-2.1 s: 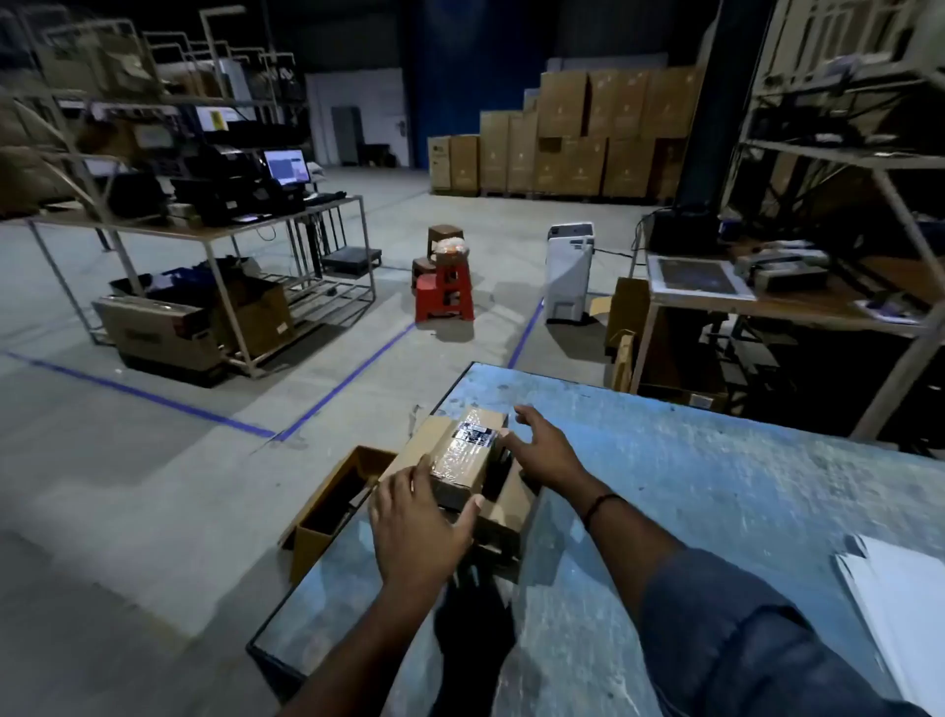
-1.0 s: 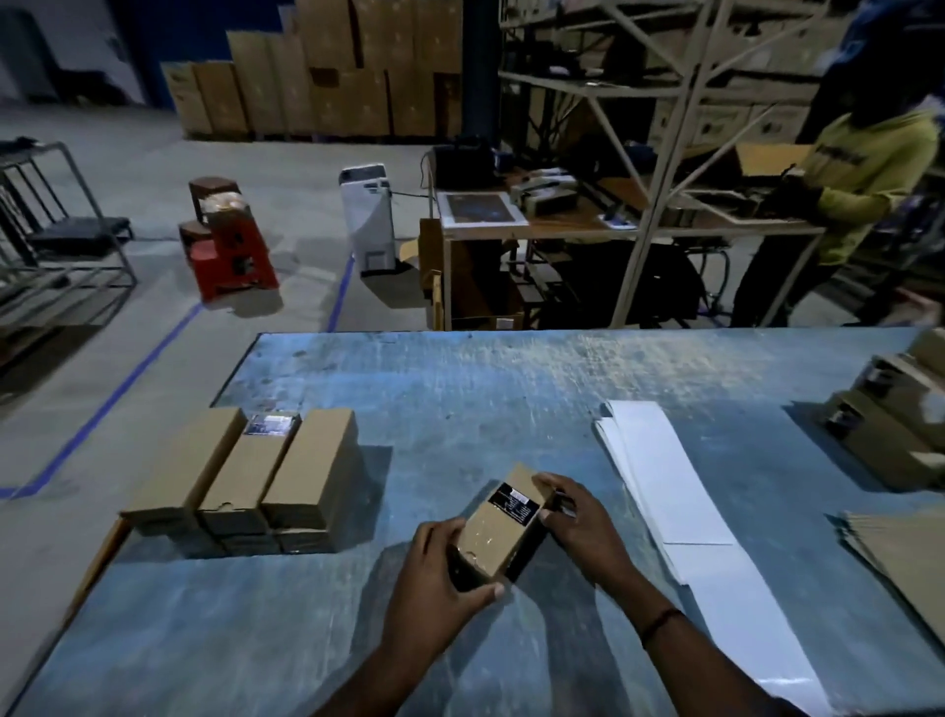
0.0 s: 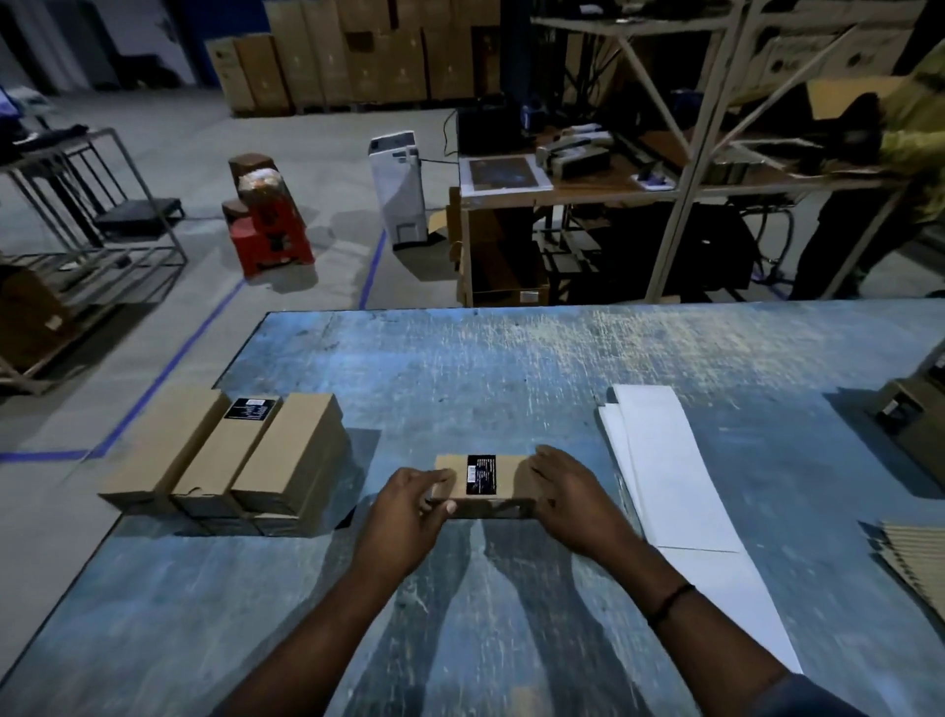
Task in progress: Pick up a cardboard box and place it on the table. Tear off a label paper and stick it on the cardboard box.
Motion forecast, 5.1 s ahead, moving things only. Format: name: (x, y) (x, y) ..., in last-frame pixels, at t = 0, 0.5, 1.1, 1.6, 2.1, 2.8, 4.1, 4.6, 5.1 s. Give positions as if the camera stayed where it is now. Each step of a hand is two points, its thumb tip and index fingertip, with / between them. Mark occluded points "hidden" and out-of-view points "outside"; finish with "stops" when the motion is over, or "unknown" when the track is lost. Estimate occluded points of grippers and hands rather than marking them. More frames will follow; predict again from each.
long white strip of label paper: (688, 525) (688, 525) (673, 539) (680, 542) (684, 537) (673, 558) (662, 537) (669, 541) (666, 549)
left hand: (449, 502)/(449, 475) (454, 499)/(451, 480) (655, 571)/(645, 557) (654, 555)/(636, 540) (644, 463)/(693, 505) (657, 548)/(612, 498) (650, 530)/(657, 530) (666, 540)/(671, 537) (656, 539)/(662, 535)
right hand: (536, 503)/(533, 466) (600, 507)/(592, 476) (659, 542)/(685, 528) (703, 564)/(737, 537) (674, 523)/(687, 471) (713, 549)/(739, 519) (666, 540)/(675, 532) (677, 544)/(684, 540) (696, 538)/(691, 543)

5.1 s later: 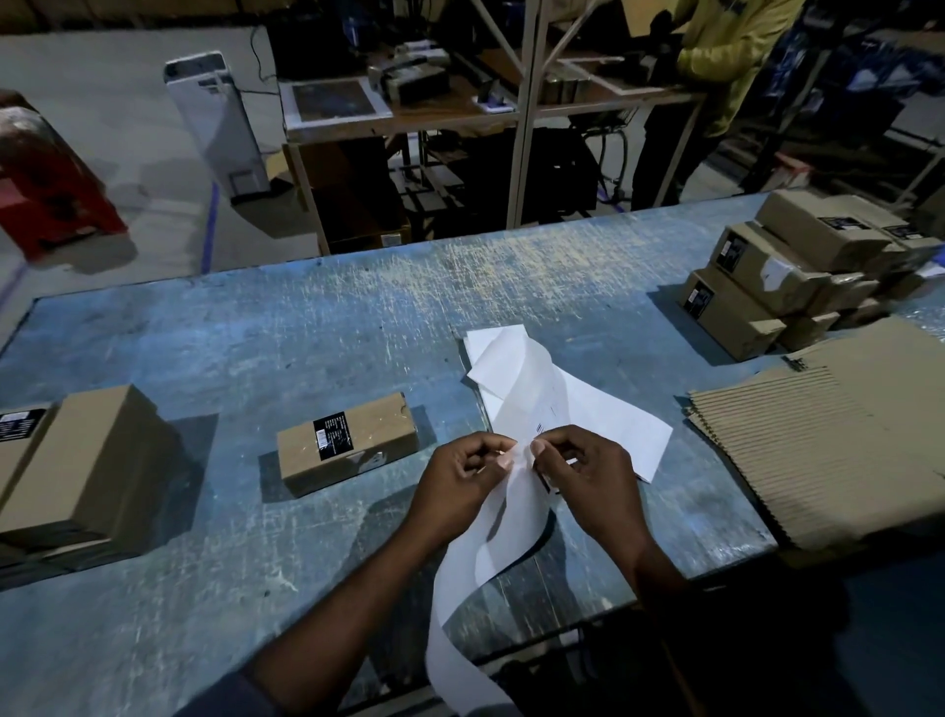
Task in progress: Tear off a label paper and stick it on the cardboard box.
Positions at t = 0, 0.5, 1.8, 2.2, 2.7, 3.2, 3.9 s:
long white strip of label paper: (520, 461) (494, 468) (482, 470) (491, 464) (496, 468) (518, 465) (521, 463)
white barcode shipping label: (543, 429) (537, 438) (545, 447) (569, 438) (553, 447) (597, 431) (649, 409)
left hand: (507, 455)/(513, 449) (463, 457)/(471, 449) (464, 454)/(464, 452) (467, 455)/(466, 457) (519, 380)/(515, 403) (555, 368)/(540, 401) (546, 421)/(529, 420)
right hand: (540, 444)/(535, 450) (562, 438)/(557, 447) (592, 432)/(590, 440) (620, 422)/(617, 429) (579, 442)/(575, 452) (632, 426)/(632, 435) (718, 407)/(711, 406)

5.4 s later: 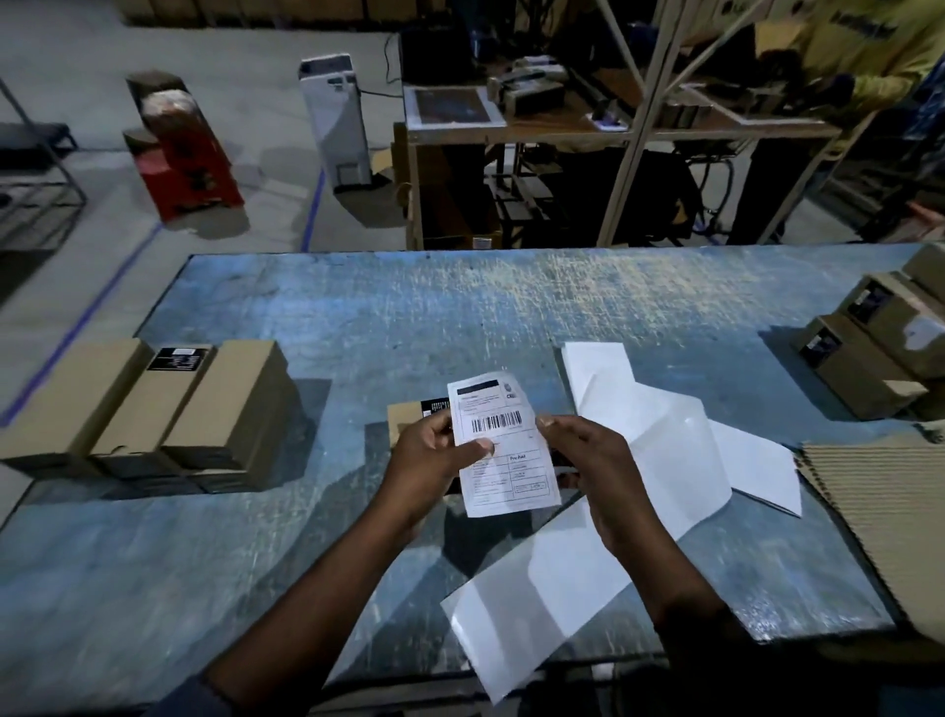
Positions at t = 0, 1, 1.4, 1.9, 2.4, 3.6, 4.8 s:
small cardboard box with black sticker: (428, 418) (450, 429) (439, 433) (432, 432) (434, 432) (445, 431) (443, 431)
white barcode shipping label: (501, 444) (504, 425) (483, 423) (476, 428) (475, 429) (493, 411) (466, 427)
left hand: (487, 448)/(482, 417) (443, 442)/(430, 390) (428, 399)/(427, 384) (430, 413)/(427, 398) (433, 414)/(429, 399) (398, 406)/(413, 387) (430, 418)/(424, 400)
right hand: (542, 424)/(531, 426) (526, 411)/(527, 420) (508, 409)/(507, 413) (496, 415)/(497, 425) (497, 414)/(499, 424) (514, 402)/(516, 407) (485, 412)/(494, 409)

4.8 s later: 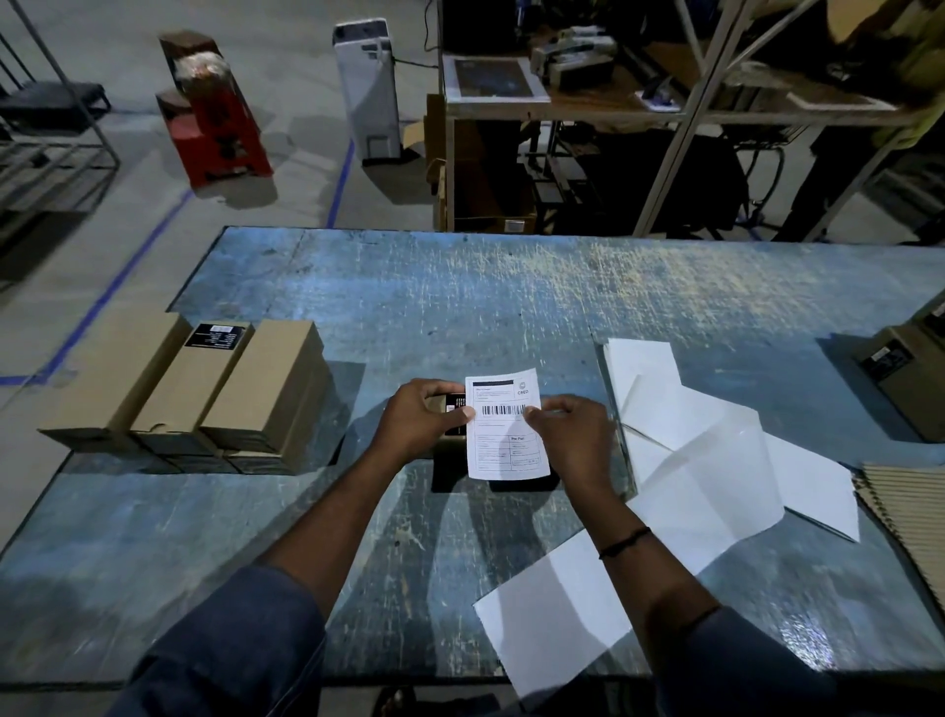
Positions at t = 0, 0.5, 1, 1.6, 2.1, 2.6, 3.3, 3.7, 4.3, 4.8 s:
small cardboard box with black sticker: (475, 423) (476, 421) (482, 421) (483, 421) (486, 424) (488, 425) (494, 425) stops
left hand: (468, 412)/(463, 392) (468, 412)/(462, 393) (468, 408)/(479, 387) (468, 407)/(469, 395) (490, 430)/(487, 389) (486, 462)/(485, 390) (479, 467)/(479, 399) (496, 463)/(483, 393) (490, 466)/(479, 395) (486, 470)/(480, 392)
right hand: (526, 409)/(536, 407) (526, 414)/(540, 426) (525, 409)/(511, 389) (517, 413)/(516, 394) (508, 449)/(509, 406) (505, 456)/(506, 401) (510, 468)/(518, 398) (512, 461)/(531, 383) (505, 452)/(538, 384) (509, 462)/(527, 391)

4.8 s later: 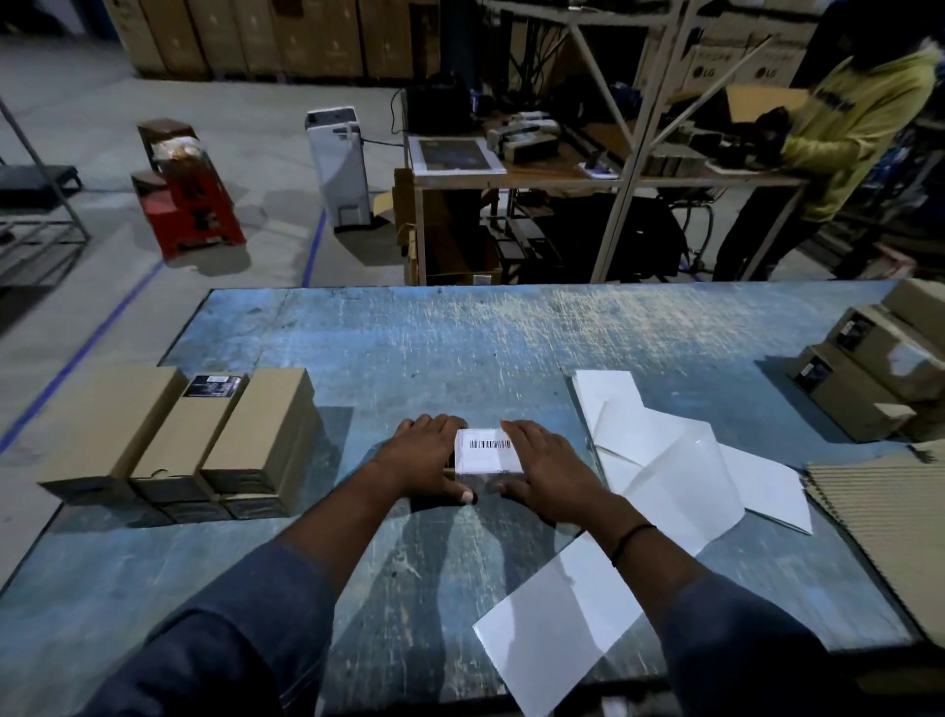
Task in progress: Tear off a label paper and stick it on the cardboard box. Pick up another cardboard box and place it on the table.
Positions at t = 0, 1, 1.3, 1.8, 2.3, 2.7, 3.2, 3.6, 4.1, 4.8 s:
small cardboard box with black sticker: (483, 457) (637, 370) (680, 375) (688, 378) stops
white barcode shipping label: (487, 452) (653, 383) (687, 385) (695, 389) stops
small cardboard box with black sticker: (258, 429) (258, 429) (258, 429) (258, 429) (258, 429) (261, 425) (332, 425) (438, 439) (469, 454) (470, 450)
left hand: (475, 495)/(464, 424) (532, 438)/(524, 395) (560, 453)/(555, 428) (536, 461)/(531, 451) (307, 479)/(300, 476) (246, 472)/(222, 487) (276, 469)/(268, 462) (390, 477)/(374, 457) (418, 469)/(416, 452) (424, 470)/(408, 419)
right hand: (495, 486)/(507, 420) (640, 397)/(683, 384) (675, 395)/(724, 390) (626, 371)/(669, 355) (382, 464)/(390, 442) (281, 390)/(303, 359) (361, 399)/(385, 387) (461, 439)/(496, 425) (488, 452)/(513, 429) (495, 470)/(514, 414)

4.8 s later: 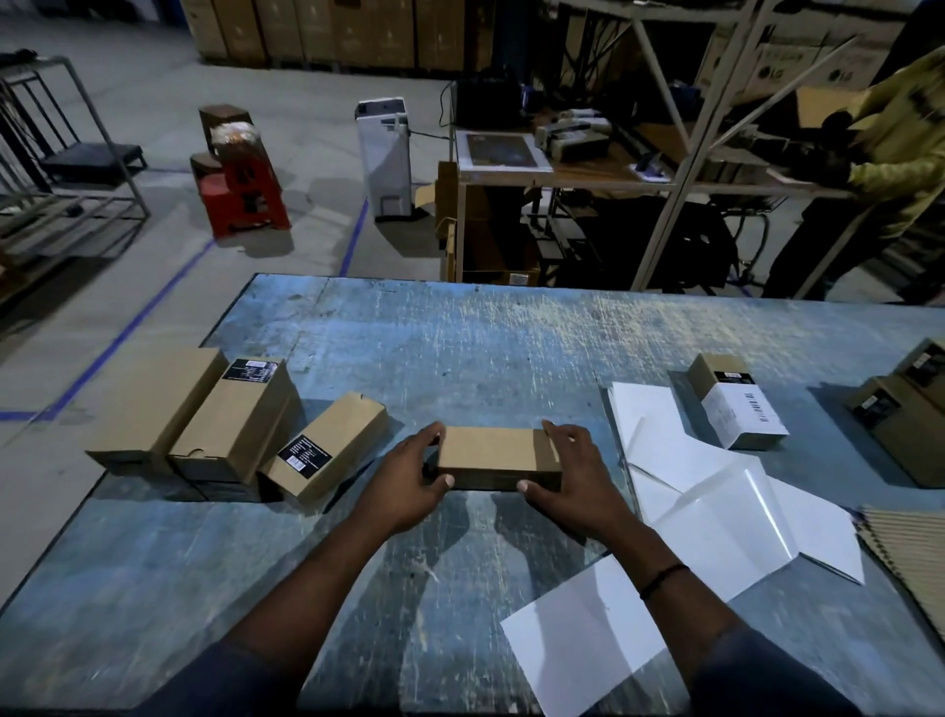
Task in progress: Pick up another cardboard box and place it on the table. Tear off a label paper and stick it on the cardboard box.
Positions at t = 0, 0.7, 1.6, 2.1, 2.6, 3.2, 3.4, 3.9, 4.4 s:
long white strip of label paper: (701, 525) (701, 525) (701, 525) (760, 527) (736, 523) (722, 545) (700, 508) (680, 530) (659, 548)
small cardboard box with black sticker: (498, 457) (502, 458) (504, 461) (520, 459) stops
left hand: (450, 473)/(437, 420) (455, 436)/(442, 424) (464, 440)/(447, 455) (533, 462)/(530, 459) (686, 537)/(671, 542) (685, 460)/(678, 489) (702, 447)/(695, 476) (680, 515)/(694, 500) (667, 506)/(657, 498)
right hand: (522, 481)/(545, 424) (548, 421)/(561, 454) (550, 437)/(574, 481) (695, 569)/(639, 515) (778, 559)/(798, 530) (739, 555)/(722, 505) (704, 542)/(697, 503) (748, 483)/(721, 482) (683, 503)/(683, 500)

